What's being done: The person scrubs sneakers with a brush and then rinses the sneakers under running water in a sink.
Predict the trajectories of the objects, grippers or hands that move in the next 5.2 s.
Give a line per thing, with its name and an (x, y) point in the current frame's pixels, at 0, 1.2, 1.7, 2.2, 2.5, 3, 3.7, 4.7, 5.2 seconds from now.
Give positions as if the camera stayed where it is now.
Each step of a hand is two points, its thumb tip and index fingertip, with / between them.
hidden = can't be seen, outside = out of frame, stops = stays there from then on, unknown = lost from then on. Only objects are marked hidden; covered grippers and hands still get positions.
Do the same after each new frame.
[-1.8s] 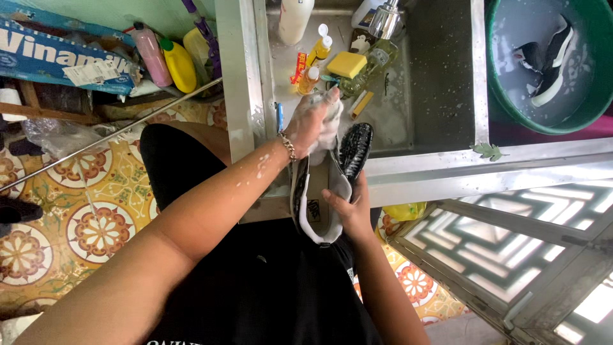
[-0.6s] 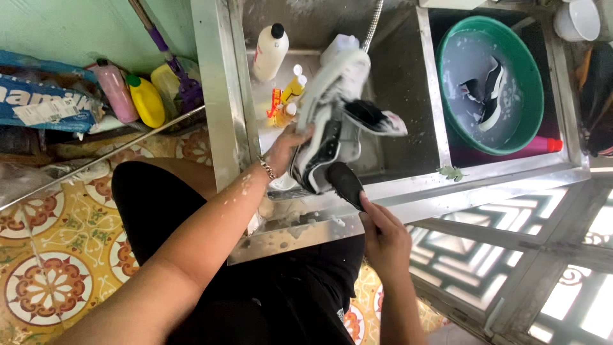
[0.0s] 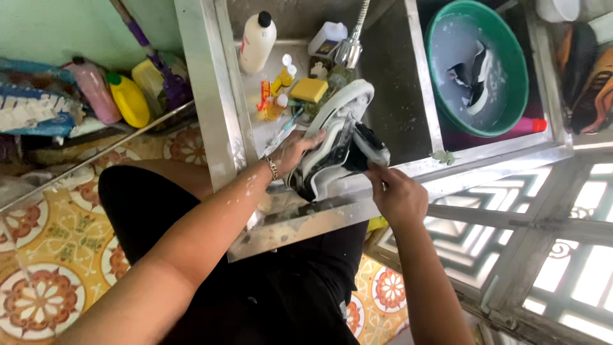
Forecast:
black and white sneaker: (332, 140) (326, 145) (331, 149) (326, 142) (325, 146) (327, 147) (326, 147) (319, 140) (317, 136)
black scrub brush: (362, 165) (325, 183) (336, 192) (339, 186) (345, 174) (312, 192) (312, 198) (320, 193) (313, 184)
left hand: (322, 133)/(327, 135) (318, 138)/(328, 138) (319, 139)/(326, 145) (318, 144)/(319, 144) (314, 134)/(320, 134) (312, 141)/(319, 144) (312, 144)/(317, 147) (302, 147)/(304, 143) (321, 126)/(312, 124)
right hand: (363, 178)/(368, 179) (340, 196)/(339, 195) (348, 207)/(348, 205) (346, 192)/(348, 188) (350, 190)/(350, 188) (327, 203)/(327, 202) (325, 216)/(324, 212) (325, 196)/(320, 201) (330, 203)/(324, 187)

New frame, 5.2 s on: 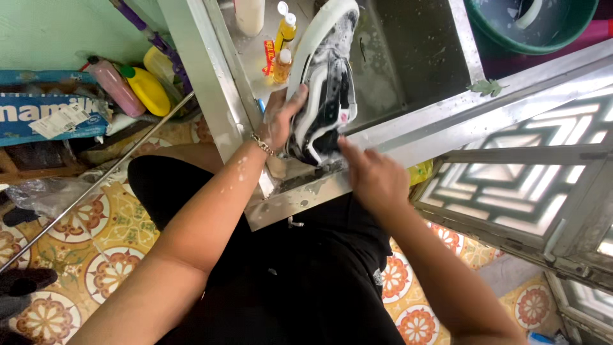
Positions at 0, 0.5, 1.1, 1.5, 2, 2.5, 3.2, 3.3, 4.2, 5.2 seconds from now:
black and white sneaker: (324, 86) (327, 93) (332, 94) (332, 93) (323, 97) (267, 134) (319, 164) (321, 169) (318, 183) (309, 187)
black scrub brush: (329, 143) (357, 117) (322, 150) (322, 149) (348, 139) (353, 120) (359, 91) (353, 94) (332, 164) (330, 183)
left hand: (323, 72)/(317, 74) (326, 71)/(326, 85) (319, 78)/(319, 94) (317, 82)/(319, 92) (300, 85)/(311, 97) (236, 138)/(244, 141) (295, 137)/(302, 144) (302, 141)/(303, 147) (302, 224)/(275, 140) (287, 221)/(279, 161)
right hand: (351, 161)/(341, 144) (363, 132)/(365, 137) (341, 160)/(340, 162) (343, 158)/(339, 162) (372, 149)/(368, 144) (311, 121)/(313, 118) (342, 157)/(368, 120) (357, 143)/(375, 122) (380, 181)/(365, 158) (360, 179)/(345, 182)

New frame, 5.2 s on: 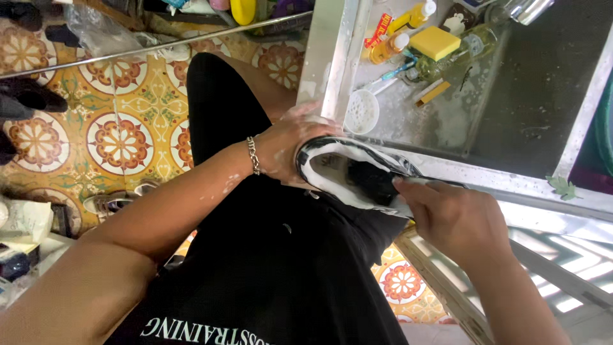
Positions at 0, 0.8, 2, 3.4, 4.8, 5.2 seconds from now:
black and white sneaker: (356, 174) (351, 178) (348, 174) (346, 172) (347, 170) (345, 166)
black scrub brush: (376, 182) (363, 181) (336, 167) (341, 162) (339, 163) (335, 161)
left hand: (317, 192)/(344, 134) (315, 196)/(341, 141) (311, 185)/(336, 141) (310, 182)/(332, 138) (318, 179)/(335, 135) (325, 168)/(334, 129)
right hand: (408, 196)/(391, 190) (389, 196)/(379, 181) (360, 185)/(351, 183) (365, 182)/(354, 179) (371, 182)/(367, 178) (367, 180)/(357, 176)

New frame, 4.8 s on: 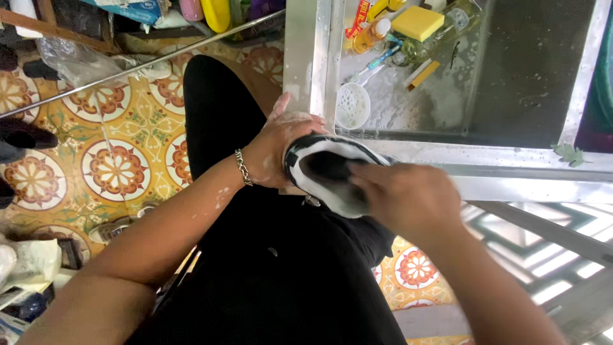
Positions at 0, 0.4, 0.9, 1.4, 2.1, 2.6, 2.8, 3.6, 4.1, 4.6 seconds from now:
black and white sneaker: (343, 172) (341, 169) (341, 172) (345, 172) (348, 173) (347, 175) (338, 167) (381, 190) (389, 182) (396, 101)
black scrub brush: (333, 168) (329, 166) (327, 171) (355, 175) (335, 169) (367, 179) (344, 160) (489, 194) (530, 152) (506, 153)
left hand: (315, 186)/(325, 138) (320, 174)/(324, 133) (307, 190)/(323, 139) (308, 190)/(324, 139) (305, 191)/(318, 139) (304, 194)/(321, 139) (301, 187)/(316, 129) (339, 215)/(347, 153) (301, 139)/(337, 157) (353, 80)/(385, 86)
right hand: (370, 183)/(364, 179) (365, 181)/(354, 177) (354, 188)/(344, 180) (375, 193)/(371, 183) (370, 189)/(362, 186) (404, 191)/(397, 186) (369, 178)/(366, 176) (424, 207)/(422, 221) (428, 185)/(469, 177) (483, 179)/(469, 163)

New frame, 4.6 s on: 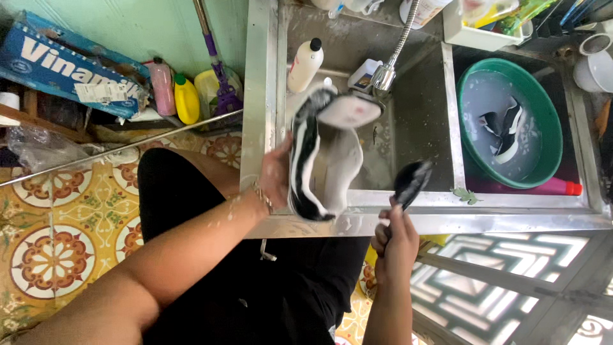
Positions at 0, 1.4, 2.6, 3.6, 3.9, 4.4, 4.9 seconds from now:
black and white sneaker: (326, 153) (348, 93) (358, 127) (349, 107) (348, 110) (356, 120) (350, 116)
black scrub brush: (409, 188) (407, 142) hidden (343, 150) (343, 156) hidden hidden
left hand: (293, 139)/(317, 144) (313, 86)/(329, 84) (344, 115)/(353, 109) (323, 86)/(343, 86) (325, 89)/(351, 99) (329, 106)/(345, 116) (326, 106)/(347, 107)
right hand: (398, 208)/(389, 200) (395, 177)/(412, 152) (363, 140)/(358, 140) (346, 164)/(343, 163) (338, 160)/(333, 162) (345, 160)/(344, 159) (347, 147)/(349, 155)

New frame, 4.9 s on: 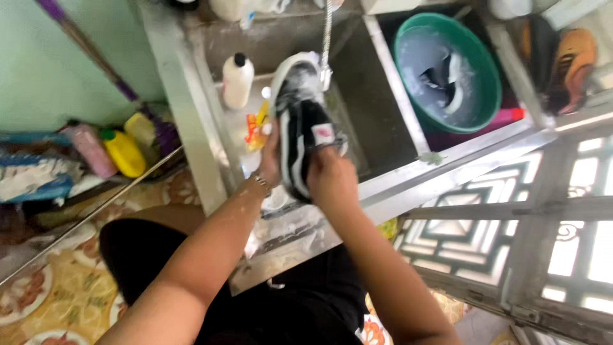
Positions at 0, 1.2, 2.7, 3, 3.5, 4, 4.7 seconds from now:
black and white sneaker: (305, 125) (303, 132) (295, 118) (291, 126) (306, 176) (284, 213) (281, 236)
black scrub brush: hidden hidden hidden (308, 182) (374, 183) (318, 186) (312, 193)
left hand: (276, 123)/(298, 115) (277, 116)/(293, 111) (271, 109)/(291, 116) (269, 115)/(275, 109) (268, 163)/(291, 159) (292, 247)/(285, 205) (245, 182)/(254, 178)
right hand: (313, 160)/(317, 168) (313, 161)/(310, 165) (310, 133)/(308, 141) (321, 196)/(317, 200) (343, 218)/(351, 214) (313, 231)/(319, 213) (314, 237)/(320, 221)

